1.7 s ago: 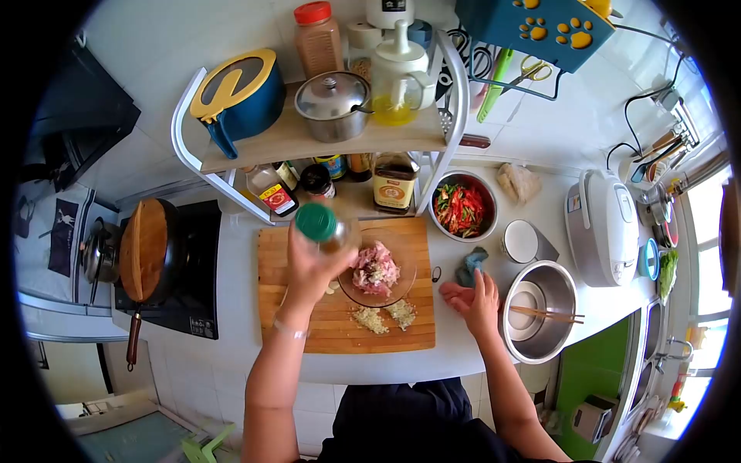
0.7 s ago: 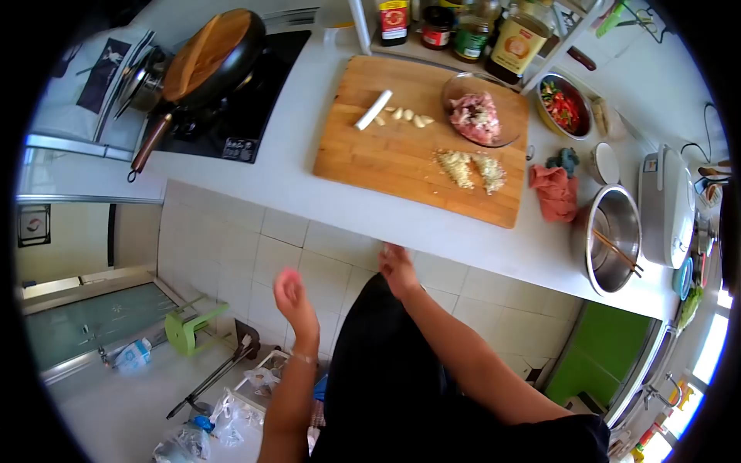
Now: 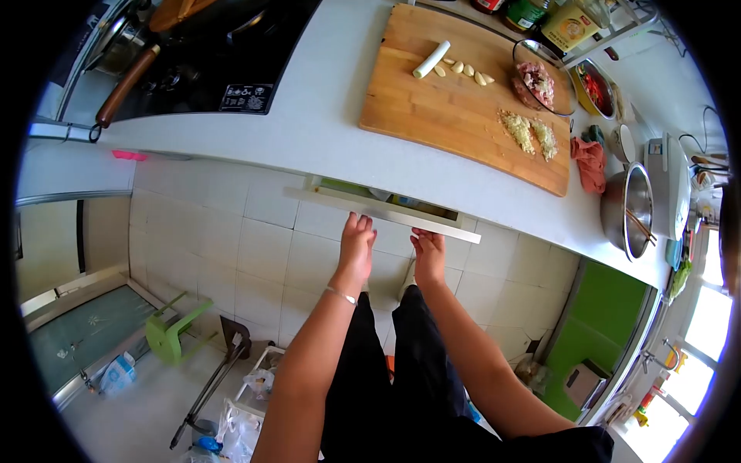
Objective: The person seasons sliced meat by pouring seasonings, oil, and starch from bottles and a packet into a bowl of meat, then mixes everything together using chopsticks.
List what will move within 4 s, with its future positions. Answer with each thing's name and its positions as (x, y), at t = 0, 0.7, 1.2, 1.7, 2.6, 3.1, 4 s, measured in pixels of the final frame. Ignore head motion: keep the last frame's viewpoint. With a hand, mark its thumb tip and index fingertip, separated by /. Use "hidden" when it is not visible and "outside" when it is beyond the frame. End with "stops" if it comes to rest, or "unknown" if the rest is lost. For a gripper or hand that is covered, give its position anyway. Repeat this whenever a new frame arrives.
kitchen drawer: hidden hidden (375, 222) (371, 237) (393, 229) stops
yellow and white starch packet: hidden hidden (401, 215) (393, 240) (630, 137) (620, 91) (614, 94)
left hand: (371, 235)/(364, 214) (371, 205)/(365, 178) (378, 259)/(382, 231) (369, 291)/(375, 268) (612, 160)/(601, 144) (591, 108)/(591, 102) (582, 102)/(582, 100)
right hand: (421, 235)/(425, 223) (423, 192)/(418, 184) (410, 244)/(406, 242) (411, 245)/(411, 241) (647, 135)/(646, 116) (622, 82)/(623, 60) (617, 79)/(615, 55)

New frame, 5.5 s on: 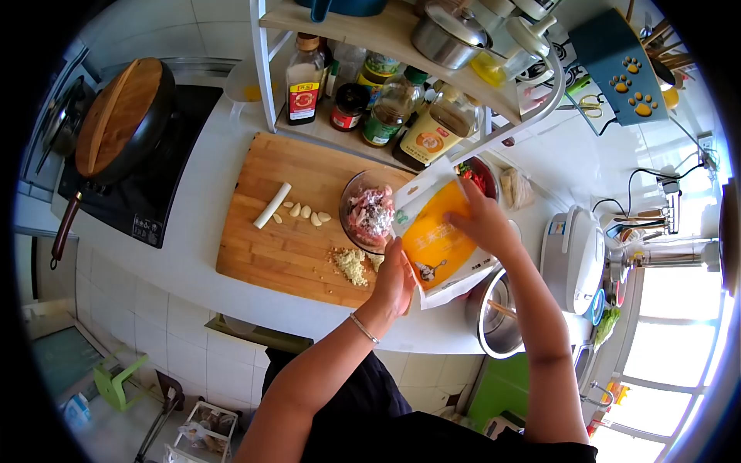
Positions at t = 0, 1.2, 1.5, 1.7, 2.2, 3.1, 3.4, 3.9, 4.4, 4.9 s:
yellow and white starch packet: (442, 234) (448, 248) (449, 257) (465, 270) (393, 354) (280, 331) hidden hidden hidden hidden
pair of wooden chopsticks: (505, 310) (505, 310) (505, 310) (505, 310) (505, 310) (505, 310) (505, 310) (509, 313) (538, 332) (440, 252)
left hand: (398, 237)/(414, 233) (409, 245)/(417, 241) (412, 249)/(413, 248) (433, 274)/(435, 266) (269, 351)/(273, 340) (270, 362)/(265, 355) (268, 350)/(266, 337) (300, 350)/(308, 340) (332, 242)/(334, 221) (341, 208)/(339, 186)
right hand: (451, 213)/(461, 179) (468, 235)/(478, 213) (474, 259)/(471, 243) (469, 281)/(469, 258) (417, 369)/(416, 362) (303, 343)/(315, 335) (320, 380)/(325, 380) (514, 317)/(508, 317) (539, 318)/(529, 319) (433, 235)/(427, 233)

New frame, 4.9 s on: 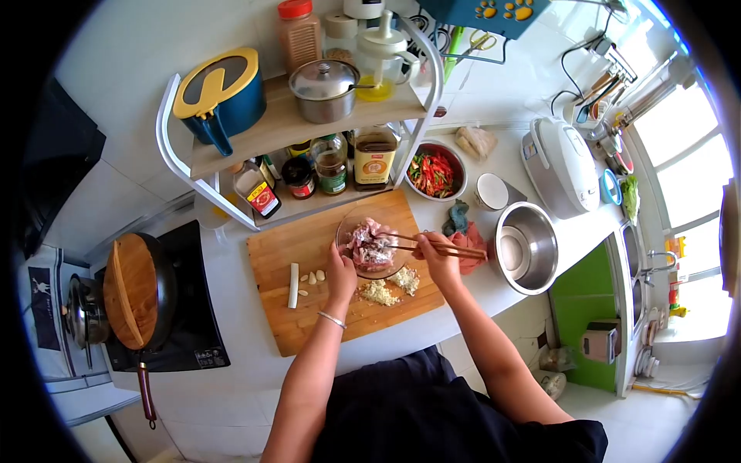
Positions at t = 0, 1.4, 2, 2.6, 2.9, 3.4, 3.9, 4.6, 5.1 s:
pair of wooden chopsticks: (433, 247) (430, 232) (416, 217) (424, 273) (434, 227) (412, 230) (406, 230) (410, 230) (420, 271)
left hand: (342, 257)/(331, 241) (358, 263)/(336, 241) stops
right hand: (419, 238)/(415, 239) (408, 224)/(402, 230) (388, 220)/(388, 222) (405, 273)/(396, 262) (415, 222)/(413, 228) (387, 231)/(389, 232) (386, 225)/(387, 224) (384, 231)/(387, 232) (400, 264)/(388, 257)

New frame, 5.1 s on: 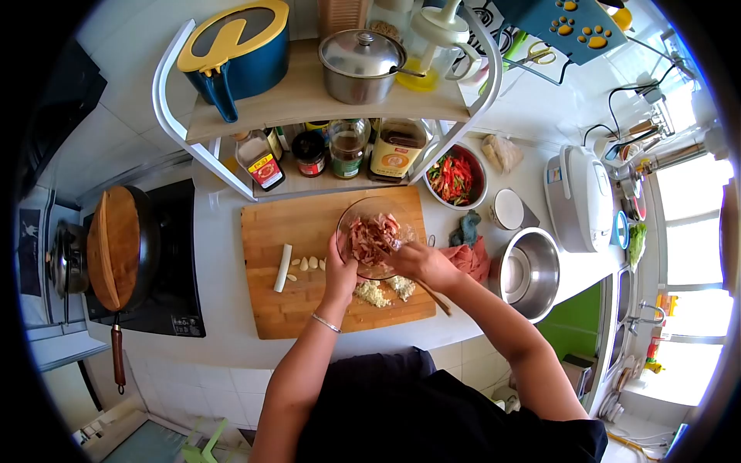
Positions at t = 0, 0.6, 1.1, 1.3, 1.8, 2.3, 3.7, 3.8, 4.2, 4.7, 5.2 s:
pair of wooden chopsticks: (421, 282) (439, 245) (410, 244) (430, 227) (440, 231) (409, 242) (423, 231) (410, 236) (432, 216) (438, 234) (414, 238)
right hand: (401, 271)/(390, 262) (421, 230)/(413, 239) (390, 235)/(392, 237) (394, 227)/(396, 228) (427, 216)/(417, 228) (386, 235)/(387, 236) (390, 225)/(392, 232) (382, 232)/(386, 235) (392, 226)/(390, 223) (423, 219)/(413, 229) (387, 229)/(389, 233)

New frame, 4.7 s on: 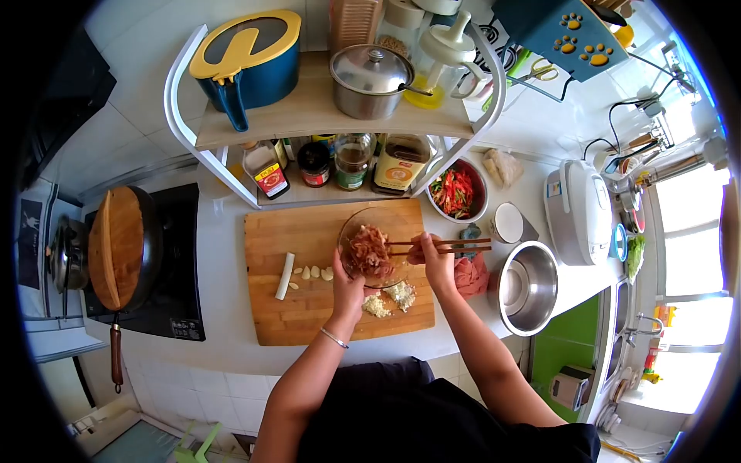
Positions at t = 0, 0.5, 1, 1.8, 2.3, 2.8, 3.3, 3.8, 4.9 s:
pair of wooden chopsticks: (439, 247) (416, 250) (422, 233) (423, 240) (431, 237) (426, 255) (421, 236) (439, 237) (439, 246)
right hand: (425, 232)/(415, 241) (390, 241)/(391, 245) (395, 231)/(397, 234) (397, 235)/(400, 242) (406, 237)/(407, 240) (402, 240)/(397, 247) (386, 234)/(390, 236) (421, 226)/(413, 237) (424, 234)/(418, 243)

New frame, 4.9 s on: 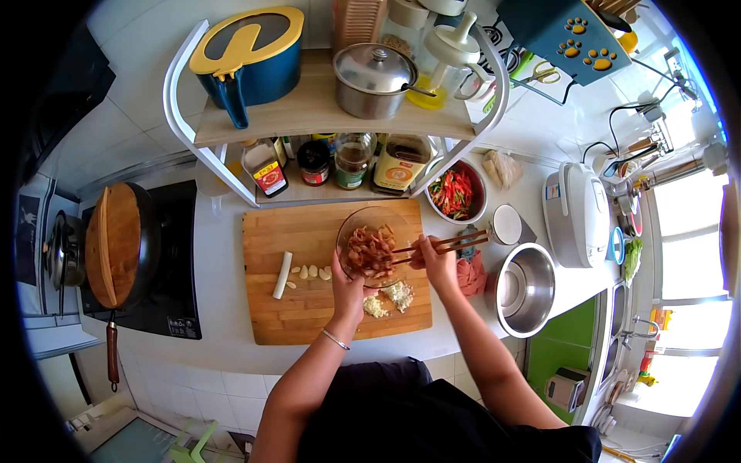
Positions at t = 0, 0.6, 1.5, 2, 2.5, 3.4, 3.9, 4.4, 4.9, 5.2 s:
pair of wooden chopsticks: (438, 247) (414, 248) (415, 251) (412, 240) (436, 239) (440, 250) (417, 251) (414, 227) (434, 252) (413, 243)
right hand: (423, 235)/(417, 244) (389, 242)/(393, 247) (392, 237)/(390, 247) (388, 239)/(390, 238) (419, 227)/(409, 238) (414, 246)/(415, 247) (398, 235)/(395, 242) (393, 225)/(393, 225) (419, 235)/(409, 244) (392, 233)/(392, 240)

